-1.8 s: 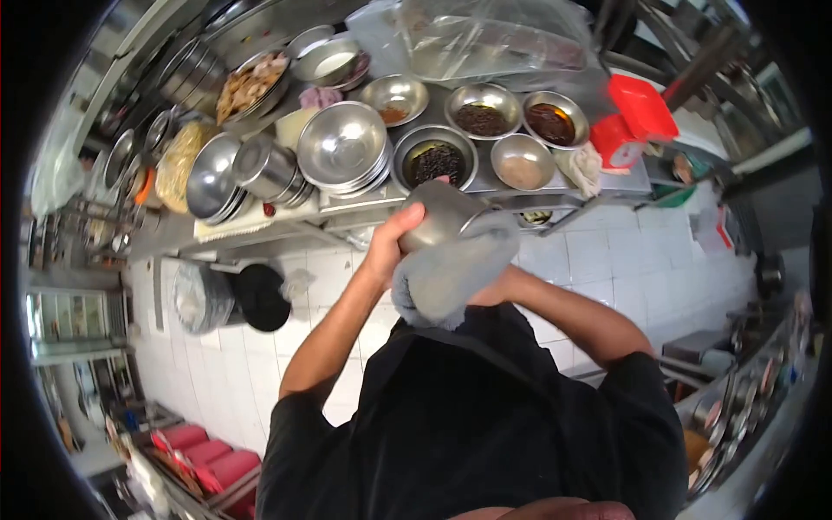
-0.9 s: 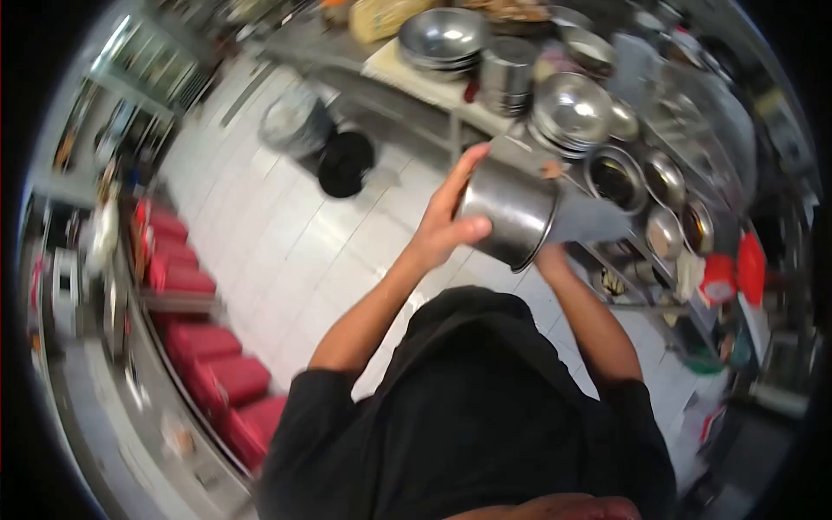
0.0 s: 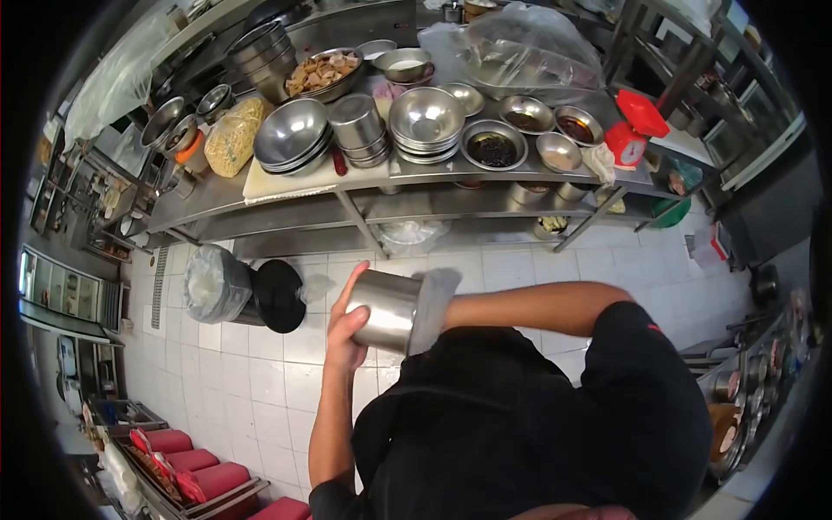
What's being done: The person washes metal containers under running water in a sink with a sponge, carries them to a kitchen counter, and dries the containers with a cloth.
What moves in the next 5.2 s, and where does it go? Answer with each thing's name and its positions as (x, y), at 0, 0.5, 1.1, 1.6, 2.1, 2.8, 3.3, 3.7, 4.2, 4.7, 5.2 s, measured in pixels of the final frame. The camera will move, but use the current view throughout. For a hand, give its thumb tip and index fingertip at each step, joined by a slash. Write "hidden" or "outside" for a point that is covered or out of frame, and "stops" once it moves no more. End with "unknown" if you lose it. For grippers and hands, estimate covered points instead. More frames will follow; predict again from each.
cylindrical steel container: (386, 312) (370, 299) (358, 298) (285, 312) (335, 340) (280, 343) (265, 326) (277, 300) (386, 257) (470, 231) (527, 209)
gray cloth: (433, 309) (415, 287) (404, 284) (370, 256) (355, 293) (227, 198) (229, 194) (235, 175) stops
left hand: (360, 311)/(366, 265) (338, 284)/(360, 266) (324, 285)/(344, 265) (253, 336)/(260, 285) (303, 331)/(330, 318) (251, 368)/(261, 336) (256, 362)/(249, 334) (257, 315)/(265, 291) (355, 258)/(377, 243) (434, 228)/(459, 214) (495, 204)/(518, 197)
right hand: (391, 330)/(382, 314) (383, 315)/(379, 294) (378, 302)/(382, 296) (358, 242)/(344, 250) (329, 316)/(327, 308) (228, 212)/(222, 197) (214, 187)/(219, 190) (248, 246)/(256, 244) (480, 197)/(477, 205) (575, 167)/(572, 175) (583, 178)/(584, 178)

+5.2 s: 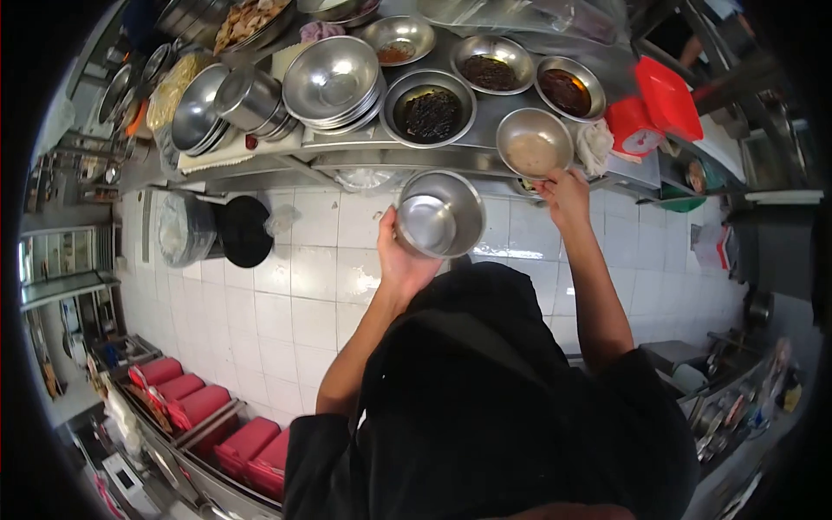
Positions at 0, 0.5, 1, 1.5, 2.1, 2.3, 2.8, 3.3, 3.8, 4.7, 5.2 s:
cylindrical steel container: (439, 214) (499, 177) (529, 184) (612, 213) (663, 219) (690, 215) (736, 255) (754, 271) (756, 271) (687, 256) (749, 220)
small steel bowl: (534, 143) (552, 134) (564, 165) (693, 218) (686, 294) (704, 311) (747, 340) (757, 365) (759, 375) hidden hidden
left hand: (392, 207)/(431, 195) (461, 155)/(504, 143) (481, 160)/(534, 152) (585, 181)/(618, 185) (667, 204)/(674, 217) (694, 205)/(696, 220) (739, 251)/(737, 253) (755, 270)/(750, 268) (756, 268)/(752, 265) (675, 261)/(685, 241) (734, 215)/(738, 193)
right hand: (551, 168)/(553, 168) (584, 180)/(587, 190) (599, 213)/(603, 234) (684, 255)/(682, 256) (675, 306)/(674, 306) (689, 321)/(689, 321) (735, 344)/(735, 344) (752, 365)/(749, 368) (753, 367)/(751, 366) (699, 252)/(693, 252) (764, 228)/(762, 228)

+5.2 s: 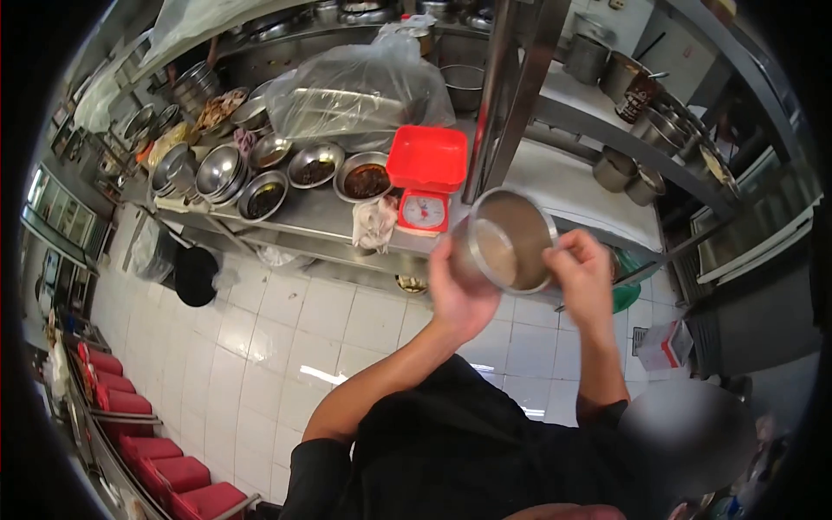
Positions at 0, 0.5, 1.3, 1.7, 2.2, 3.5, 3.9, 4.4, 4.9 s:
cylindrical steel container: (504, 242) (604, 64) hidden hidden hidden hidden hidden hidden hidden
gray cloth: (151, 188) (151, 188) (151, 188) (151, 188) (151, 188) (151, 188) (149, 189) (102, 184) (107, 253)
cylindrical steel container: (174, 172) (174, 172) (174, 172) (187, 172) (172, 160) (135, 291) (123, 292) (116, 265) (125, 274)
left hand: (440, 235)/(484, 216) (490, 230)/(501, 249) (168, 189)/(167, 189) (190, 175)/(184, 144) (174, 158)/(168, 136) (122, 306)/(132, 292) (112, 307)/(118, 295) (104, 276)/(114, 265) (115, 272)/(125, 263)
right hand: (549, 248)/(552, 251) (619, 66)/(619, 73) (501, 184)/(499, 180) (275, 222)/(277, 221) (222, 213)/(226, 213) (120, 177)/(122, 179) (151, 194)/(152, 186) (98, 160)/(100, 157) (109, 271)/(110, 258)

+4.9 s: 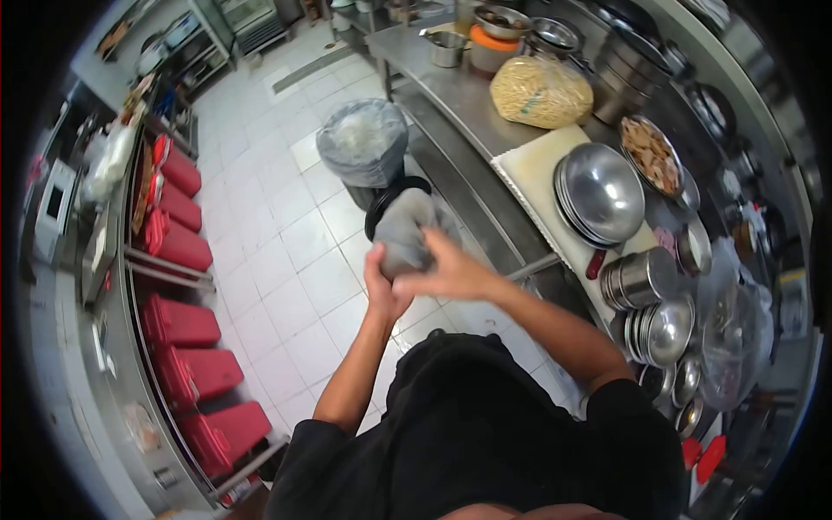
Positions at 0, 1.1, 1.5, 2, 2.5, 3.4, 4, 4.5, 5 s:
gray cloth: (411, 227) (499, 234) (427, 269) (447, 312) (489, 265) (508, 115) (522, 136) stops
cylindrical steel container: (397, 260) (417, 240) (443, 303) (453, 254) (397, 243) (333, 271) (478, 279) (610, 389) (613, 416)
left hand: (377, 246)/(404, 233) (388, 220)/(423, 216) (432, 258)/(451, 265) (448, 270)/(432, 199) (398, 271)/(360, 204) (299, 270)/(328, 249) (446, 253)/(472, 256) (590, 359)/(586, 350) (589, 409)/(589, 403)
right hand: (402, 287)/(402, 234) (496, 254)/(497, 212) (452, 280)/(438, 248) (459, 247)/(438, 239) (502, 215)/(473, 224) (506, 83)/(502, 83) (534, 298)/(525, 296) (613, 400)/(616, 400) (663, 403)/(656, 407)

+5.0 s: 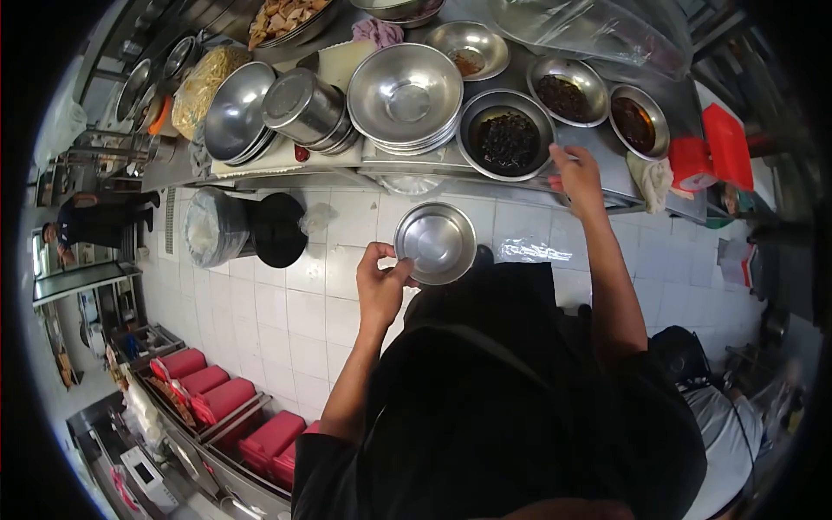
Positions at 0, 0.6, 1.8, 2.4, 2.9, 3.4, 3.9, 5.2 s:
cylindrical steel container: (435, 243) (468, 217) (516, 138) (515, 132) (515, 132) (511, 127) (509, 141) (748, 261)
medium steel bowl: (506, 135) (539, 139) (534, 93) (533, 96) (531, 101) (521, 95) (556, 106) (772, 308)
left hand: (407, 260)/(396, 256) (442, 231)/(429, 226) (506, 159)/(484, 142) (504, 155)/(488, 143) (505, 153)/(489, 145) (506, 148)/(491, 142) (500, 150)/(493, 152) (740, 248)/(740, 244)
right hand: (555, 145)/(560, 155) (571, 163)/(567, 157) (571, 119)/(581, 100) (572, 121)/(582, 103) (568, 130)/(578, 107) (563, 135)/(577, 114) (580, 152)/(592, 135) (751, 321)/(746, 326)

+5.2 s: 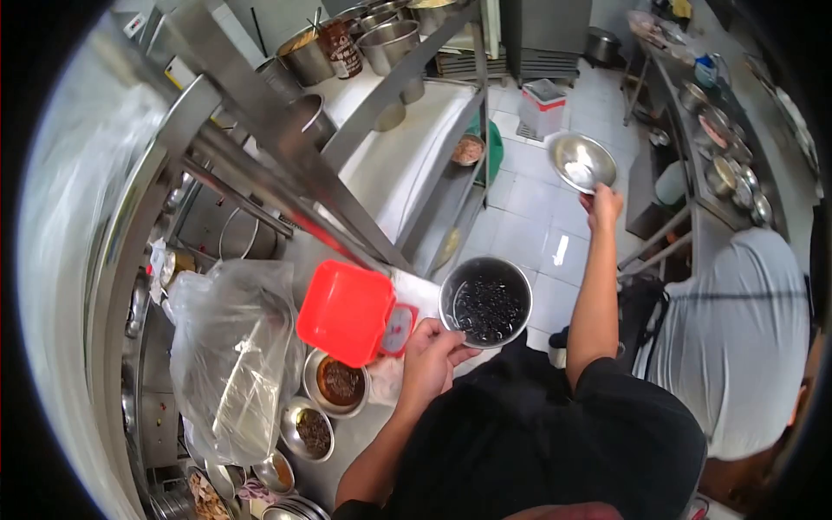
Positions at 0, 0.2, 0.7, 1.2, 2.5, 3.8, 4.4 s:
cylindrical steel container: (486, 302) (483, 232) (444, 151) (479, 147) (535, 112) (288, 25) (265, 81)
medium steel bowl: (581, 164) (588, 153) (581, 115) (613, 97) (660, 48) hidden hidden
left hand: (459, 332)/(456, 327) (458, 262)/(453, 257) (427, 170)/(423, 163) (473, 159)/(466, 157) (537, 114)/(532, 113) (472, 80)/(454, 74) (444, 291)/(424, 280)
right hand: (595, 183)/(601, 187) (598, 175)/(598, 178) (594, 145)/(594, 148) (619, 131)/(621, 133) (629, 78)/(627, 79) outside (237, 112)/(241, 114)

